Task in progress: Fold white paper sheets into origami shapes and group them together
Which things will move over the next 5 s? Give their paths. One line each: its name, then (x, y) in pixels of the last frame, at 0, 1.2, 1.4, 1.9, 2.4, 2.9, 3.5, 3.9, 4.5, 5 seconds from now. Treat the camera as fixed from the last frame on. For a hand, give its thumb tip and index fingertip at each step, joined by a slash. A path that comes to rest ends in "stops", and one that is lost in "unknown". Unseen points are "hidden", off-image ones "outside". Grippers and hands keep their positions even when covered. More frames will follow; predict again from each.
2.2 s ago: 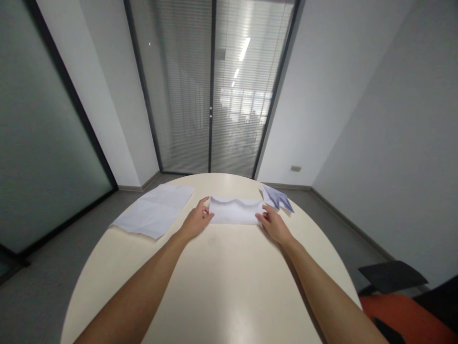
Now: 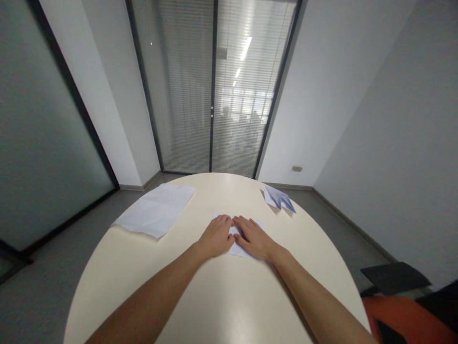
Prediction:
white paper sheet: (235, 233) (239, 234) (235, 231) (234, 229) (234, 236) (233, 232) (231, 225) (232, 221) (231, 221) (233, 217)
left hand: (231, 235)/(235, 225) (235, 233)/(232, 218) (232, 230)/(227, 216) (228, 227)/(225, 214) (231, 231)/(231, 217) (226, 224)/(228, 209) (224, 224)/(224, 213) (233, 239)/(234, 223) (232, 231)/(232, 225) (229, 229)/(229, 222)
right hand: (236, 235)/(232, 220) (246, 226)/(248, 214) (240, 228)/(239, 215) (238, 234)/(240, 217) (235, 237)/(234, 219) (236, 234)/(236, 217) (237, 242)/(232, 225) (239, 239)/(235, 224) (240, 239)/(235, 223) (246, 229)/(240, 222)

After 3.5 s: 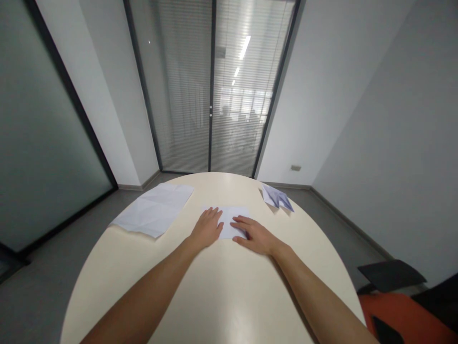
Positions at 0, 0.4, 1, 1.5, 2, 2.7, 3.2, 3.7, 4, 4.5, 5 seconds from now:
white paper sheet: (229, 225) (230, 221) (230, 220) (232, 216) (234, 215) (234, 219) (236, 228) (233, 228) (236, 235) (233, 235) (231, 233)
left hand: (223, 223)/(222, 212) (231, 239)/(232, 222) (231, 230)/(230, 224) (227, 228)/(227, 222) (219, 214)/(218, 213) (215, 206)/(211, 199) (230, 228)/(235, 221) (232, 231)/(233, 223) (231, 237)/(233, 231) (232, 234)/(229, 217) (219, 222)/(220, 209)
right hand: (235, 241)/(231, 224) (237, 238)/(233, 223) (238, 238)/(234, 223) (245, 228)/(239, 221) (250, 216)/(253, 211) (254, 210)/(256, 203) (252, 214)/(253, 206) (240, 230)/(234, 221) (244, 232)/(236, 224) (235, 234)/(229, 220) (236, 235)/(230, 221)

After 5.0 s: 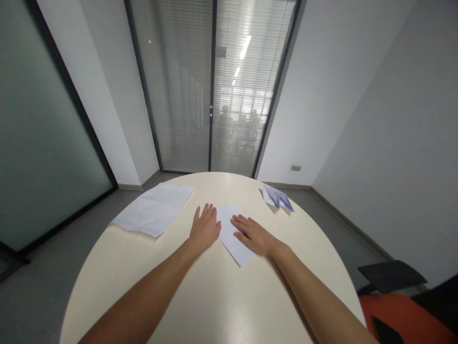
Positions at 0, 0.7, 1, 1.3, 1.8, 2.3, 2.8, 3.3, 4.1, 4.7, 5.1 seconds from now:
white paper sheet: (230, 232) (230, 226) (230, 226) (229, 226) (229, 221) (229, 220) (230, 217) stops
left hand: (219, 222)/(220, 208) (227, 228)/(226, 216) (224, 224)/(223, 213) (223, 224)/(223, 213) (223, 222)/(223, 213) (227, 225)/(227, 216) (227, 231)/(230, 233) (227, 231)/(228, 233) (227, 230)/(227, 233) (226, 229)/(226, 231) (225, 225)/(227, 229)
right hand: (236, 234)/(230, 220) (240, 228)/(234, 217) (237, 236)/(235, 218) (238, 235)/(237, 218) (238, 236)/(232, 225) (238, 241)/(235, 233) (240, 233)/(238, 235) (241, 228)/(240, 229) (246, 223)/(245, 224) (247, 220)/(245, 214) (246, 219)/(243, 215)

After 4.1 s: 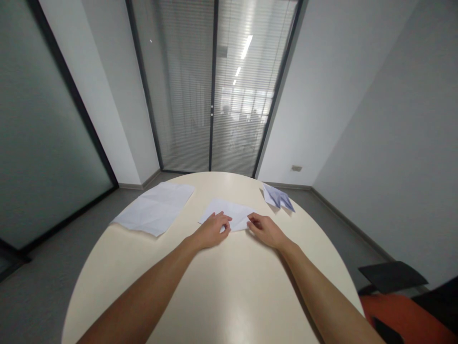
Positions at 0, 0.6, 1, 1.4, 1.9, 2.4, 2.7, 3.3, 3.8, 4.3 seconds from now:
white paper sheet: (230, 214) (230, 214) (231, 214) (231, 214) (233, 218) (234, 234) (234, 234) (231, 233) (233, 235) (230, 230)
left hand: (229, 229)/(229, 233) (227, 229)/(228, 231) (227, 225)/(228, 228) (226, 227)/(232, 221) (229, 229)/(234, 224) (235, 237)/(238, 231) (235, 237)/(239, 229) (232, 234)/(236, 228) (234, 236)/(239, 230) (228, 225)/(233, 220)
right hand: (248, 223)/(246, 224) (248, 220)/(247, 213) (248, 219)/(245, 214) (248, 221)/(241, 218) (246, 222)/(240, 219) (242, 232)/(237, 220) (245, 228)/(240, 217) (244, 230)/(238, 223) (246, 227)/(243, 216) (244, 233)/(236, 225)

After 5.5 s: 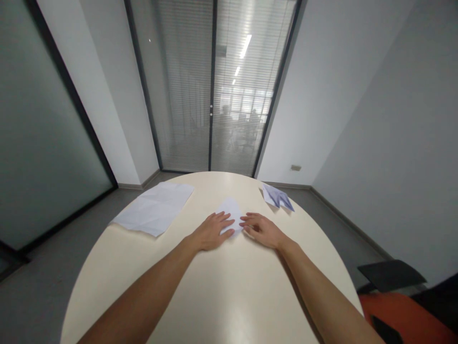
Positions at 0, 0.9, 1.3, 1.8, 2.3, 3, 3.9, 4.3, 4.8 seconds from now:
left hand: (234, 232)/(235, 222) (232, 236)/(233, 232) (230, 227)/(233, 226) (227, 221)/(226, 225) (224, 217)/(222, 221) (226, 221)/(228, 217) (238, 234)/(233, 220) (235, 229)/(231, 217) (237, 232)/(231, 219)

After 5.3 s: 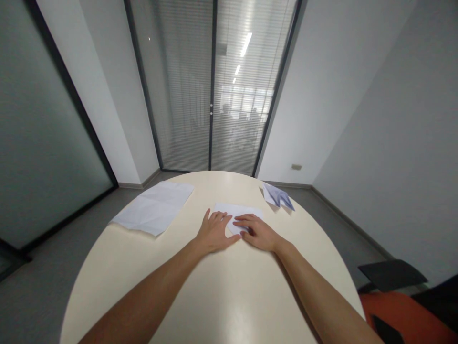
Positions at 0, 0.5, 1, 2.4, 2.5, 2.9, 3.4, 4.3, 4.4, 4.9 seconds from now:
white paper sheet: (233, 220) (234, 226) (238, 236) (237, 238) (237, 239) (236, 234) (234, 225) (235, 221) stops
left hand: (239, 235)/(233, 217) (232, 236)/(236, 222) (228, 233)/(236, 231) (233, 232)/(240, 226) (233, 232)/(241, 227) (230, 230)/(236, 222) (228, 225)/(229, 221) (232, 232)/(233, 223) (232, 233)/(233, 223) (232, 229)/(232, 223)

